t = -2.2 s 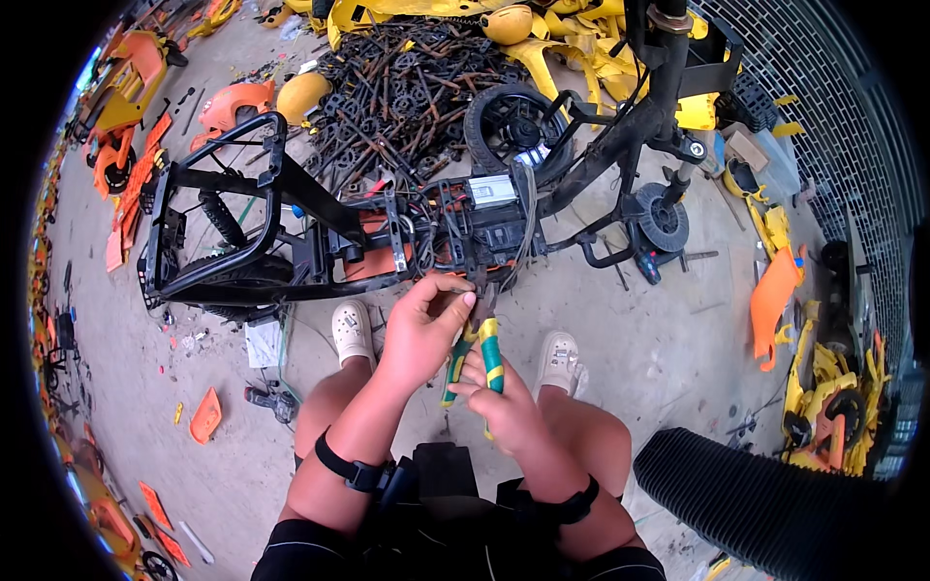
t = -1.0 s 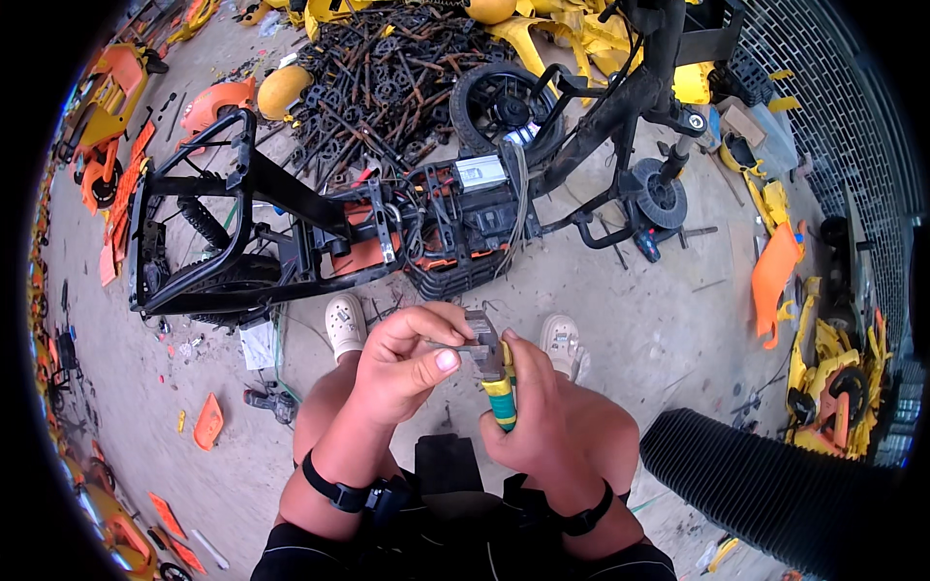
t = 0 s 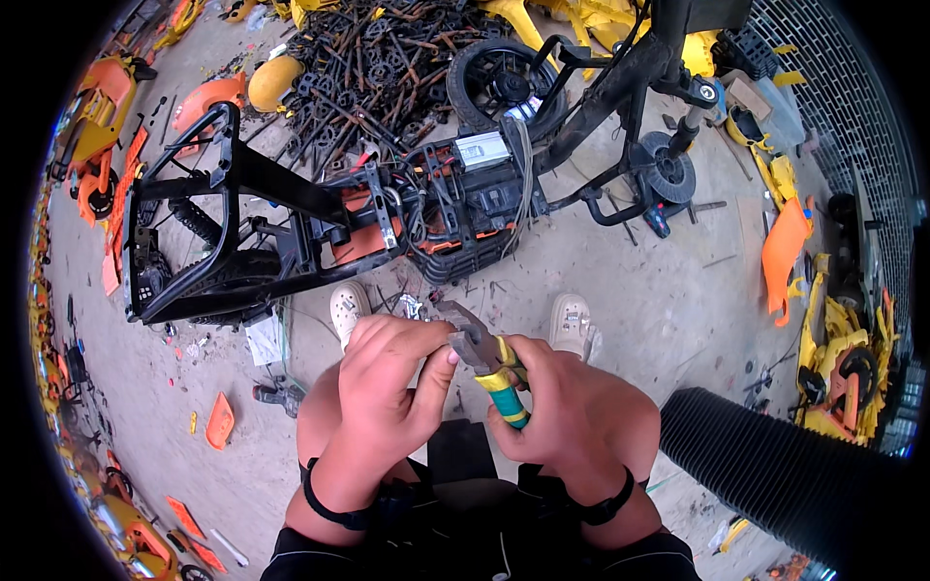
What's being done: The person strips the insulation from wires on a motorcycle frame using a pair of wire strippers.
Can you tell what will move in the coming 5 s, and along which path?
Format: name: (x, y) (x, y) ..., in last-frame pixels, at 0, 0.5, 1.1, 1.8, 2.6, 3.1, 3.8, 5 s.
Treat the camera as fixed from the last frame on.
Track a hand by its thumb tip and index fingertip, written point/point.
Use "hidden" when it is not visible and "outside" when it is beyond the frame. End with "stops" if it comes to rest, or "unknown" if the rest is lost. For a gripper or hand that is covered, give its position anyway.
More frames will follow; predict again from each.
green and yellow pliers: (494, 370) (487, 358) (491, 324) (600, 305) (495, 306) (474, 310) stops
short thin wire piece: (453, 346) (453, 327) (465, 294) (449, 278) (463, 261) (459, 265) (452, 272) (453, 276)
left hand: (454, 352)/(447, 336) (448, 333)/(448, 327) (460, 303)/(458, 305) (440, 289)/(442, 287) (456, 267)/(452, 256) (453, 271)/(453, 262) (454, 280)/(452, 271) (452, 281)/(450, 271)
right hand: (498, 406)/(501, 337) (489, 401)/(498, 338) (487, 392)/(484, 335) (564, 320)/(565, 291) (497, 382)/(473, 313) (472, 381)/(457, 320) (466, 380)/(459, 322) (454, 365)/(455, 340)

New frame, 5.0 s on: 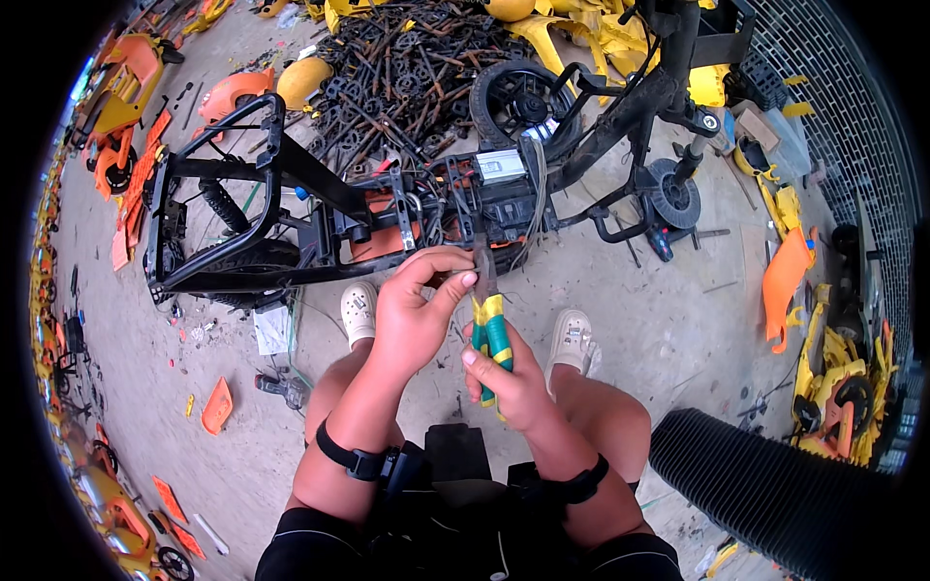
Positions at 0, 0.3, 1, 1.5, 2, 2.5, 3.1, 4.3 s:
green and yellow pliers: (488, 311) (494, 307) (510, 308) (544, 292) (535, 301) (507, 310) (528, 312) (484, 324)
short thin wire piece: (472, 272) (479, 268) (486, 261) (480, 244) hidden hidden hidden (478, 277)
left hand: (470, 277)/(469, 267) (475, 275)/(473, 267) (475, 267)/(472, 266) (472, 247)/(471, 246) (500, 249)/(495, 247) (492, 253)/(484, 251) (454, 239)/(450, 237) (474, 279)/(470, 276)
right hand: (466, 354)/(468, 333) (465, 351)/(475, 324) (494, 333)/(500, 317) (531, 310)/(521, 294) (533, 319)/(532, 313) (505, 324)/(496, 304) (519, 307)/(509, 294) (463, 367)/(462, 335)

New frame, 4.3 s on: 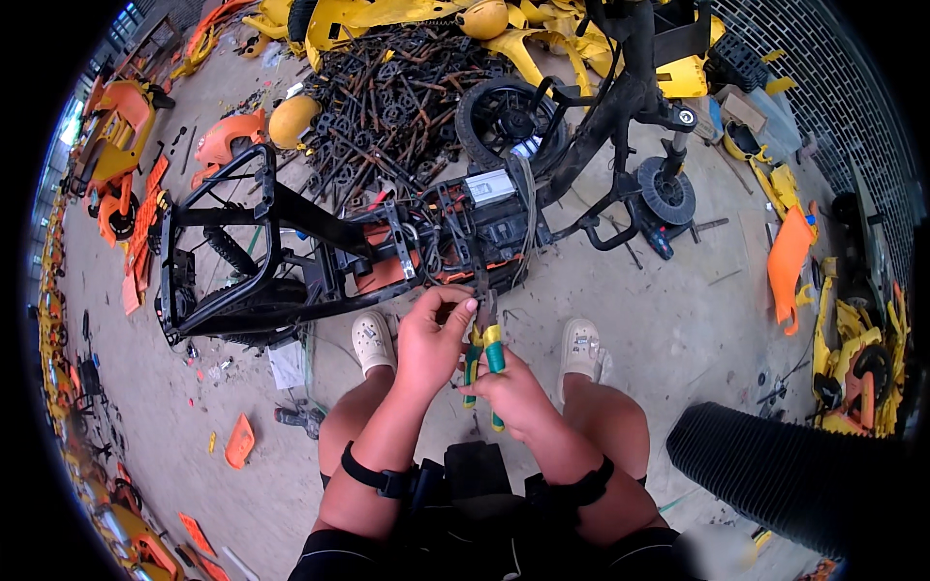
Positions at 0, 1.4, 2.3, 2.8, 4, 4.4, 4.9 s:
right hand: (469, 386)/(466, 356) (470, 379)/(471, 348) (466, 368)/(463, 351) (465, 366)/(457, 358) (473, 384)/(467, 348) (474, 383)/(468, 346) (478, 380)/(475, 335)

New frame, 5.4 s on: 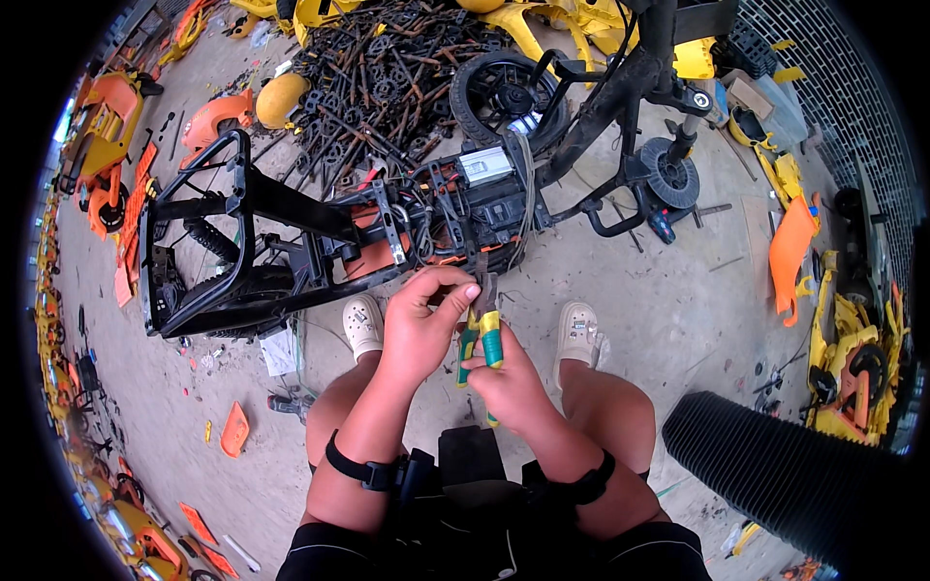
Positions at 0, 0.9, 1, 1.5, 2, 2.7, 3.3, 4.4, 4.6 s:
green and yellow pliers: (484, 325) (485, 324) (486, 325) (487, 329) (474, 341) (474, 343) (475, 338) (481, 334) (483, 331)
short thin wire piece: (477, 285) (482, 283) (483, 285) (481, 293) (464, 300) stops
left hand: (473, 288)/(469, 286) (478, 286)/(472, 284) (478, 287)/(473, 285) (475, 296)/(472, 288) (457, 297)/(477, 280) (460, 297)/(472, 276) (457, 293)/(474, 270) (452, 305)/(483, 273) (454, 298)/(483, 267)
right hand: (473, 373)/(470, 323) (474, 371)/(475, 321) (474, 372)/(474, 323) (478, 373)/(475, 329) (472, 395)/(450, 339) (479, 400)/(447, 340) (469, 392)/(452, 335) (465, 358)/(475, 338) (468, 358)/(480, 333)

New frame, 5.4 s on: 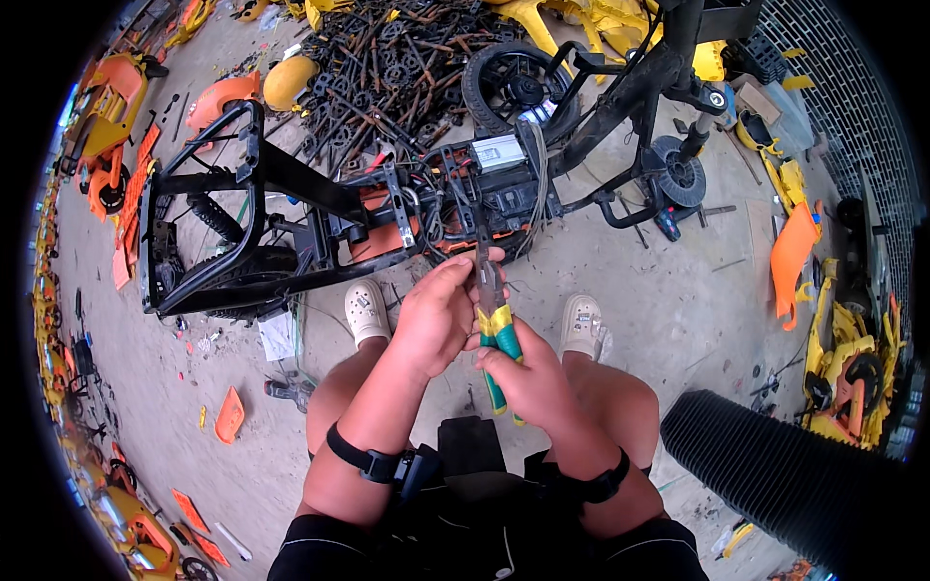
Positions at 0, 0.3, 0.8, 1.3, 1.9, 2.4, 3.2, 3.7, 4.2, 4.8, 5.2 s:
green and yellow pliers: (496, 321) (496, 333) (569, 293) (554, 305) (588, 262) (563, 246) (533, 223) (551, 233) (525, 245) (513, 255) (498, 263)
black cable with teal connector: hidden hidden hidden hidden hidden hidden (456, 237) (489, 249) (477, 253) (475, 249) (473, 240)
left hand: (462, 256)/(496, 253) (458, 268)/(497, 275) (412, 240)/(471, 218) (440, 256)/(468, 219) (464, 265)/(476, 242) (467, 300)/(445, 278) (417, 206)/(421, 212) (486, 274)/(483, 244) (474, 275)/(474, 248) (477, 269)/(472, 238) (477, 264)/(465, 233)
right hand: (482, 354)/(477, 329) (493, 383)/(471, 330) (562, 350)/(545, 286) (548, 341)/(535, 299) (579, 299)/(570, 260) (551, 258)/(545, 237) (519, 252)/(517, 224) (513, 255)/(526, 225) (508, 265)/(510, 238) (501, 299)/(507, 245) (512, 300)/(514, 229)

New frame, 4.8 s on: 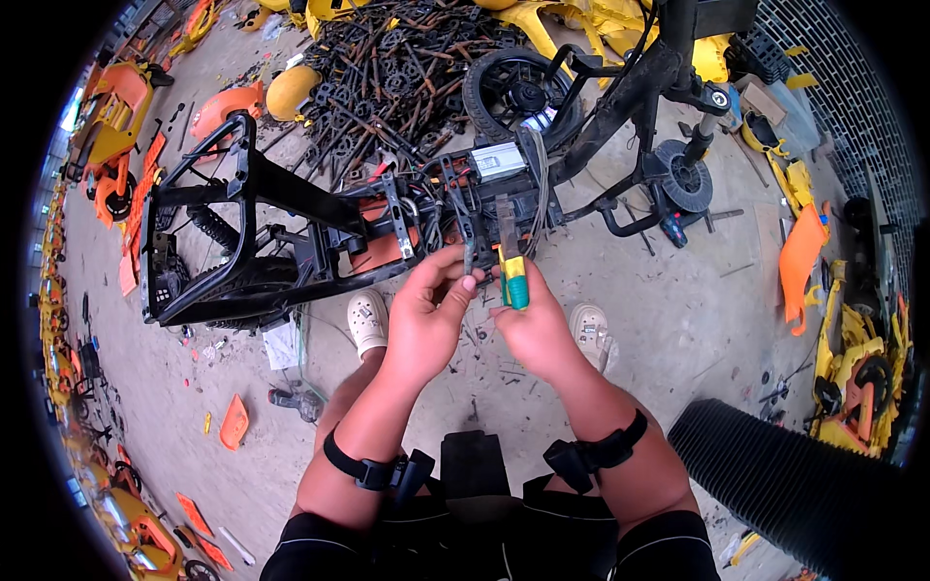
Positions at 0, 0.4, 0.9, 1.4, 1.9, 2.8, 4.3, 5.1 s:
green and yellow pliers: (511, 266) (495, 275) (493, 269) (495, 267) (493, 273) (487, 268) (486, 316) (484, 298)
black cable with teal connector: (469, 261) (467, 252) (458, 250) (460, 249) (451, 256) (457, 236) (423, 281) (446, 262)
left hand: (471, 282)/(467, 250) (471, 277)/(459, 245) (465, 267)/(456, 238) (465, 264)/(457, 233) (465, 274)/(452, 243) (467, 259)/(456, 234) (413, 325)/(418, 311) (454, 282)/(441, 268)
right hand: (499, 312)/(506, 256) (510, 313)/(510, 240) (515, 306)/(530, 222) (512, 303)/(520, 228) (510, 299)/(516, 240) (481, 295)/(489, 256) (500, 341)/(500, 310) (490, 336)/(496, 322)

